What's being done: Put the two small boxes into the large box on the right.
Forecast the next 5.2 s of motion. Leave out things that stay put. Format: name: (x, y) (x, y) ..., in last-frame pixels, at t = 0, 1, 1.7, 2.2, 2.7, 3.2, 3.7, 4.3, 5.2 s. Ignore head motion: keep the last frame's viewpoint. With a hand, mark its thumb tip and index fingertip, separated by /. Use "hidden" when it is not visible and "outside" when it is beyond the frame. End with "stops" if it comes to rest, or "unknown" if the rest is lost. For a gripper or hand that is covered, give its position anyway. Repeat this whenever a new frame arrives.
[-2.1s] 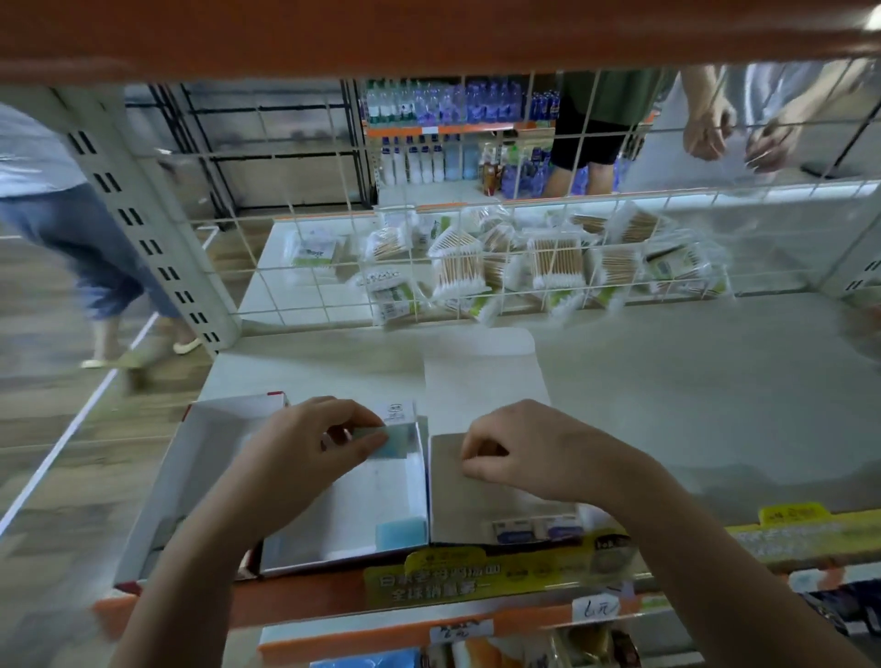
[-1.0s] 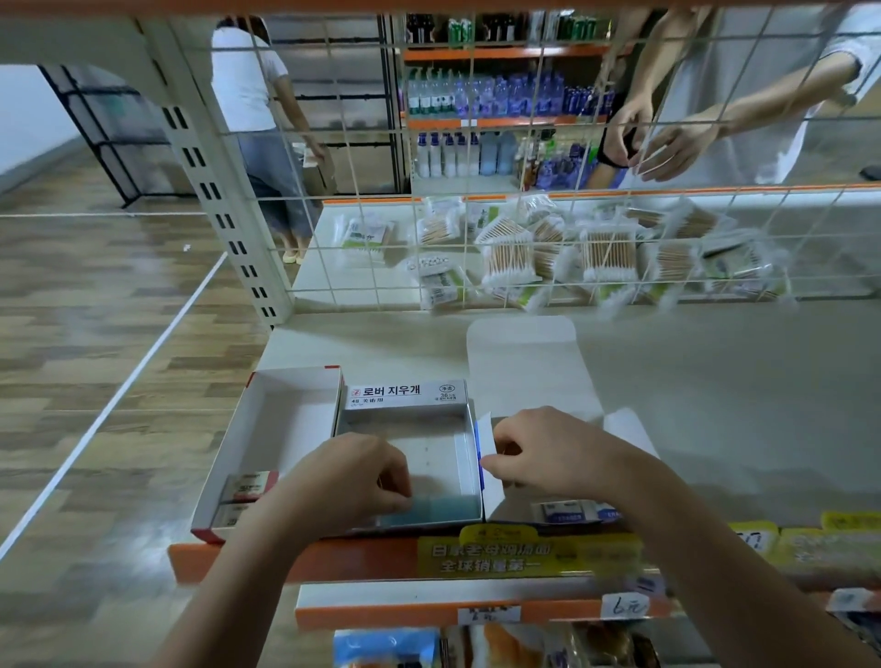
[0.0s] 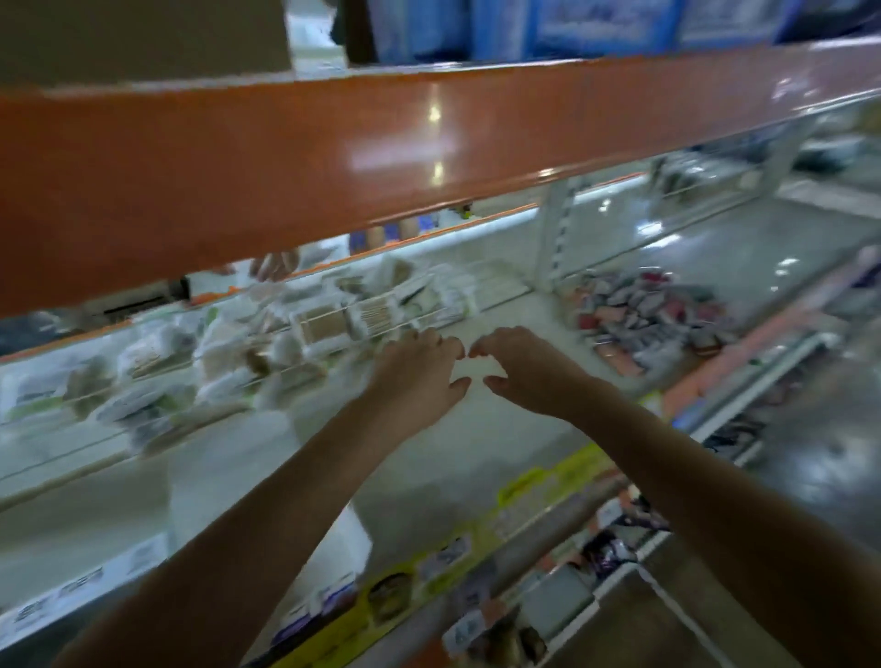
small blue-and-white eraser box: hidden hidden hidden (575, 362) (407, 442) (231, 581) (185, 621) (179, 624) (176, 628)
small blue-and-white eraser box: hidden hidden hidden (633, 357) (460, 407) (276, 542) (240, 623) (226, 660) (225, 662)
left hand: (472, 369)/(463, 340) (620, 345)/(632, 323) (624, 353)/(620, 338) (574, 367)/(575, 356) (405, 456)/(409, 433) (226, 600)/(225, 571) (181, 639)/(182, 609) (178, 645)/(178, 612) (172, 644)/(172, 614)
right hand: (483, 375)/(468, 347) (667, 338)/(669, 323) (680, 338)/(679, 327) (644, 367)/(637, 351) (466, 411)/(452, 397) (284, 540)/(264, 523) (240, 611)/(220, 601) (233, 649)/(214, 643) (216, 646)/(203, 650)

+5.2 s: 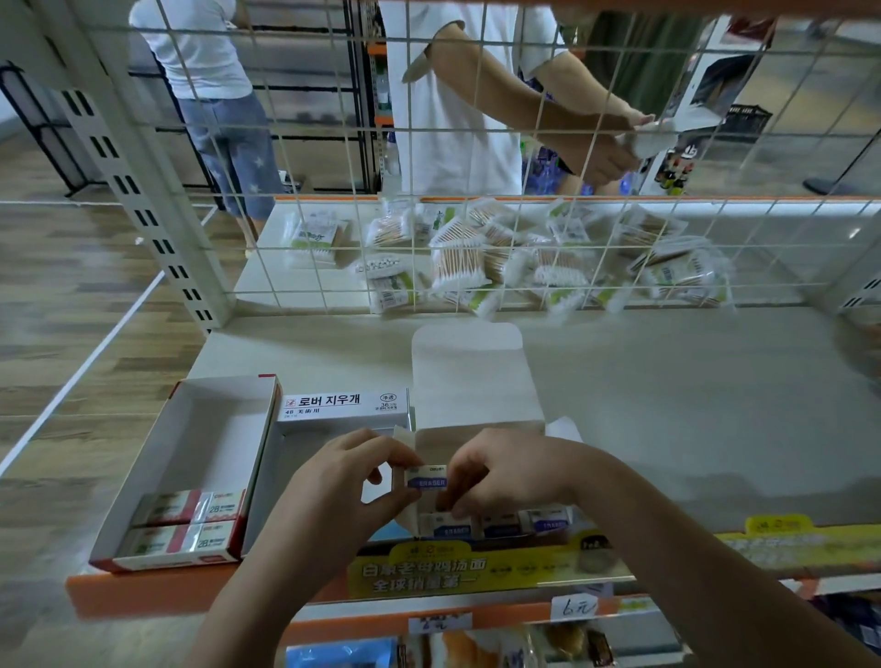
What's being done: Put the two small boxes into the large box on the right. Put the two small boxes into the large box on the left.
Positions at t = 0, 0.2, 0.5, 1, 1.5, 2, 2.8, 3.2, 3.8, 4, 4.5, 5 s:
small blue-and-white eraser box: (427, 478) (423, 477) (423, 477) (451, 487) (461, 504) (457, 507) hidden hidden hidden hidden hidden hidden
left hand: (420, 489)/(428, 465) (420, 490)/(427, 465) (423, 485)/(430, 462) (461, 458)/(467, 440) (459, 470)/(458, 462) (456, 464)/(453, 473) (738, 351)/(713, 331) outside outside outside outside outside
right hand: (444, 509)/(429, 505) (448, 511)/(430, 509) (444, 516)/(431, 510) (466, 491)/(459, 480) (475, 491)/(475, 484) (481, 485)/(467, 477) (746, 359)/(733, 326) outside outside outside outside outside

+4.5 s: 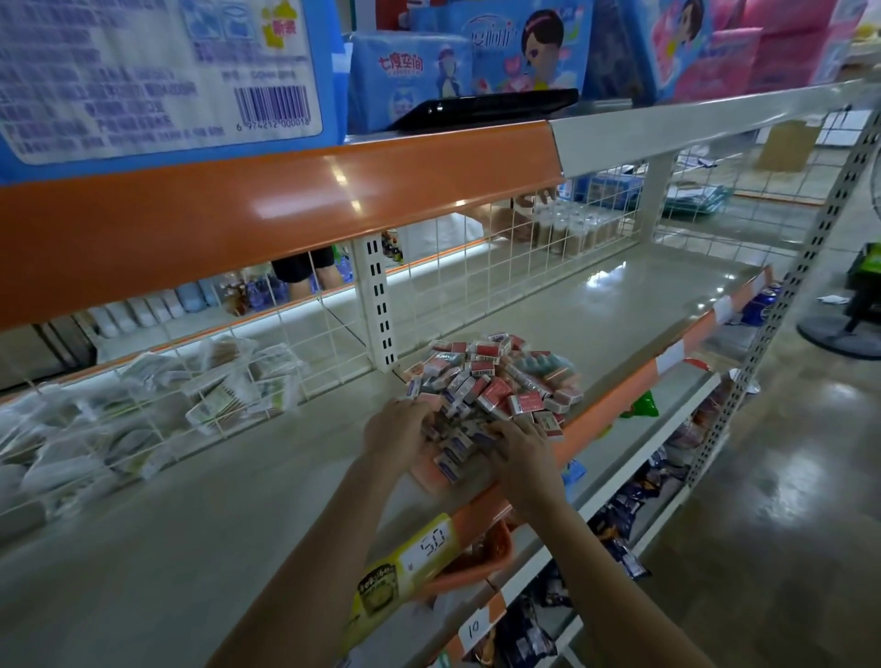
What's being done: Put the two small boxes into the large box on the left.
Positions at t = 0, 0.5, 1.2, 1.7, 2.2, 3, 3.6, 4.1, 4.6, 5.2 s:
small blue-and-white eraser box: hidden (416, 427) (226, 564) outside outside outside outside outside outside outside
small blue-and-white eraser box: hidden (485, 437) (256, 529) outside outside outside outside hidden hidden hidden
left hand: (413, 423)/(431, 407) (420, 423)/(422, 414) (231, 565)/(240, 550) outside outside outside outside outside outside outside
right hand: (489, 442)/(489, 417) (479, 444)/(475, 422) (285, 530)/(266, 513) outside outside outside outside outside outside outside

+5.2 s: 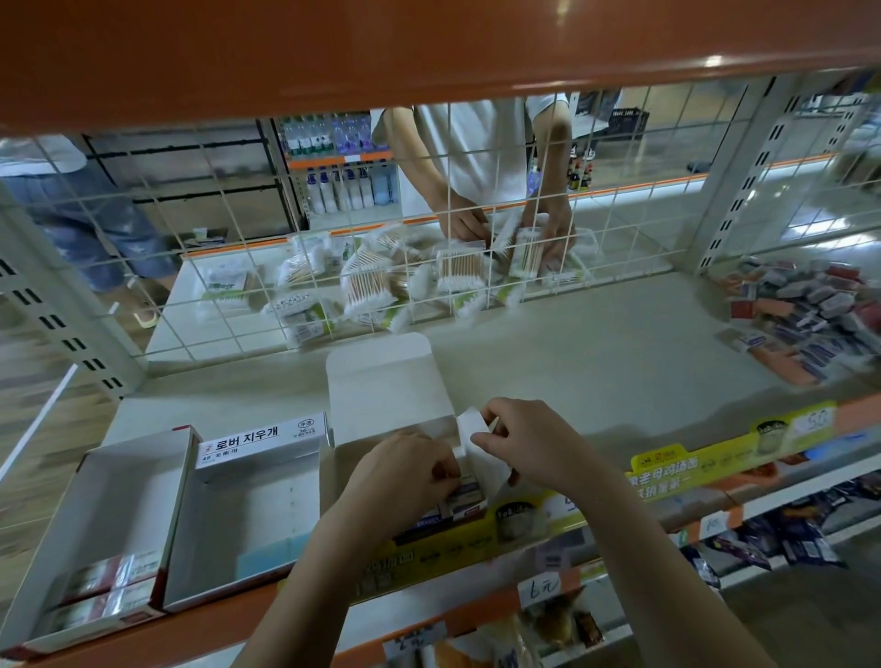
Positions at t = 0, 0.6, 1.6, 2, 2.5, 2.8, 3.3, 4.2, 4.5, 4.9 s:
orange eraser: hidden hidden hidden (775, 307) (778, 305) (723, 310) (589, 350) (361, 446) (336, 452) (296, 462)
small red-and-white eraser box: hidden hidden hidden (832, 299) (832, 303) (774, 307) (636, 324) (402, 418) (380, 428) (356, 425)
left hand: (464, 466)/(465, 462) (580, 362)/(571, 346) (781, 308)/(783, 284) (765, 302)/(773, 277) (788, 311)/(774, 288) (714, 320)/(714, 298) (586, 363)/(581, 339) (362, 457)/(355, 427) (339, 467)/(329, 436) (301, 484)/(284, 452)
right hand: (472, 429)/(483, 427) (565, 384)/(561, 359) (830, 308)/(848, 279) (832, 304)/(841, 286) (832, 318)/(832, 291) (778, 322)/(778, 298) (627, 341)/(635, 319) (398, 428)/(378, 405) (381, 441)/(360, 412) (354, 440)/(333, 410)

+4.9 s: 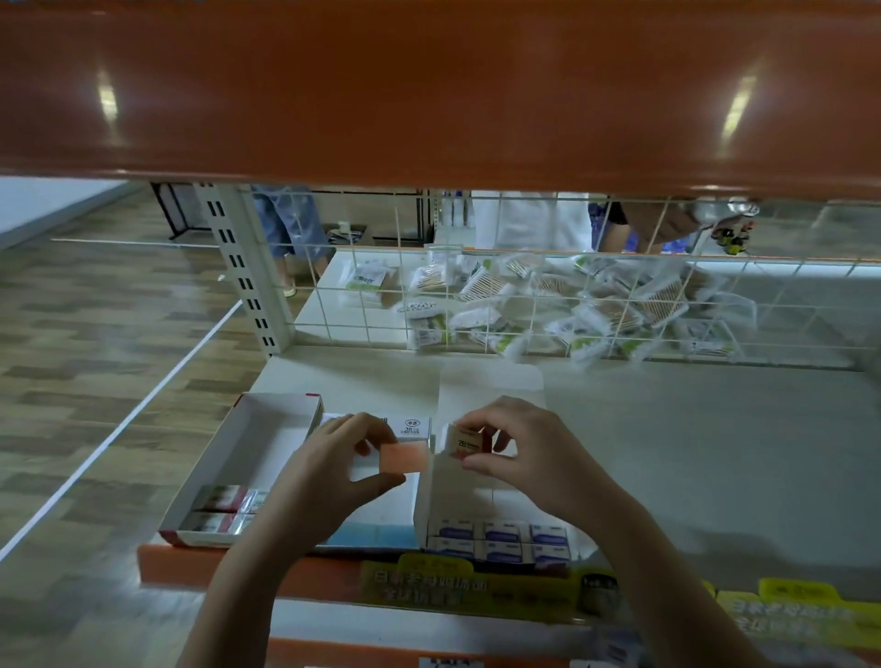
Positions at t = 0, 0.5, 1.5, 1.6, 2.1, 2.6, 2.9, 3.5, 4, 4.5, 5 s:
orange eraser: (403, 457) (230, 475) (210, 440) (210, 441) (283, 458) (313, 502) (314, 520) (313, 530) stops
small red-and-white eraser box: (465, 441) (278, 456) (191, 470) (189, 472) hidden hidden hidden hidden hidden hidden hidden
left hand: (403, 478)/(397, 444) (231, 508)/(220, 467) (214, 457)/(196, 436) (214, 461)/(197, 437) (279, 476)/(275, 442) (319, 501)/(331, 462) (327, 498)/(342, 479) (332, 497)/(345, 489) (341, 485)/(350, 480) (613, 371)/(613, 341) outside
right hand: (460, 454)/(448, 420) (304, 454)/(303, 425) (257, 459)/(247, 456) (255, 463)/(239, 460) (319, 416)/(306, 402) (362, 469)/(355, 453) (354, 484)/(349, 469) (354, 487)/(346, 472) (352, 458)/(350, 442) (607, 381)/(604, 355) outside

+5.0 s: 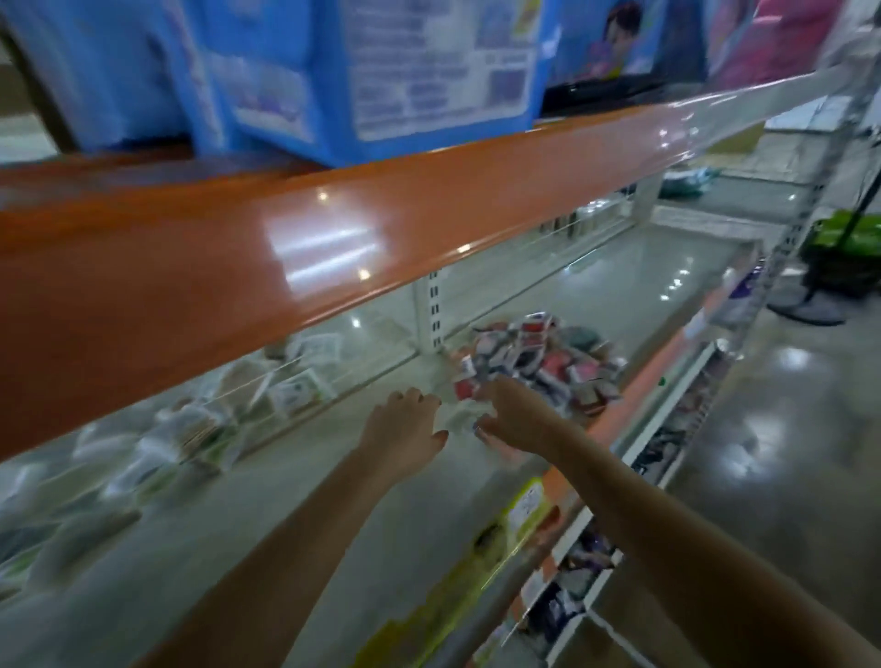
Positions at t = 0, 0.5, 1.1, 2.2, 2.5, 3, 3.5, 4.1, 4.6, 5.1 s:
small red-and-white eraser box: (464, 388) (465, 388) (455, 390) (462, 448) (451, 454) (363, 517) outside outside hidden hidden
small red-and-white eraser box: hidden (549, 363) (542, 360) (483, 439) (472, 450) (411, 469) (122, 665) outside outside outside
left hand: (449, 427)/(436, 396) (476, 393)/(465, 372) (474, 380)/(472, 374) (465, 459)/(461, 445) (462, 467)/(455, 451) (364, 524)/(363, 503) outside outside unknown
right hand: (480, 417)/(477, 397) (536, 372)/(543, 339) (526, 372)/(531, 340) (476, 416)/(482, 446) (466, 441)/(462, 455) (410, 455)/(404, 466) (120, 644)/(96, 645) outside outside outside

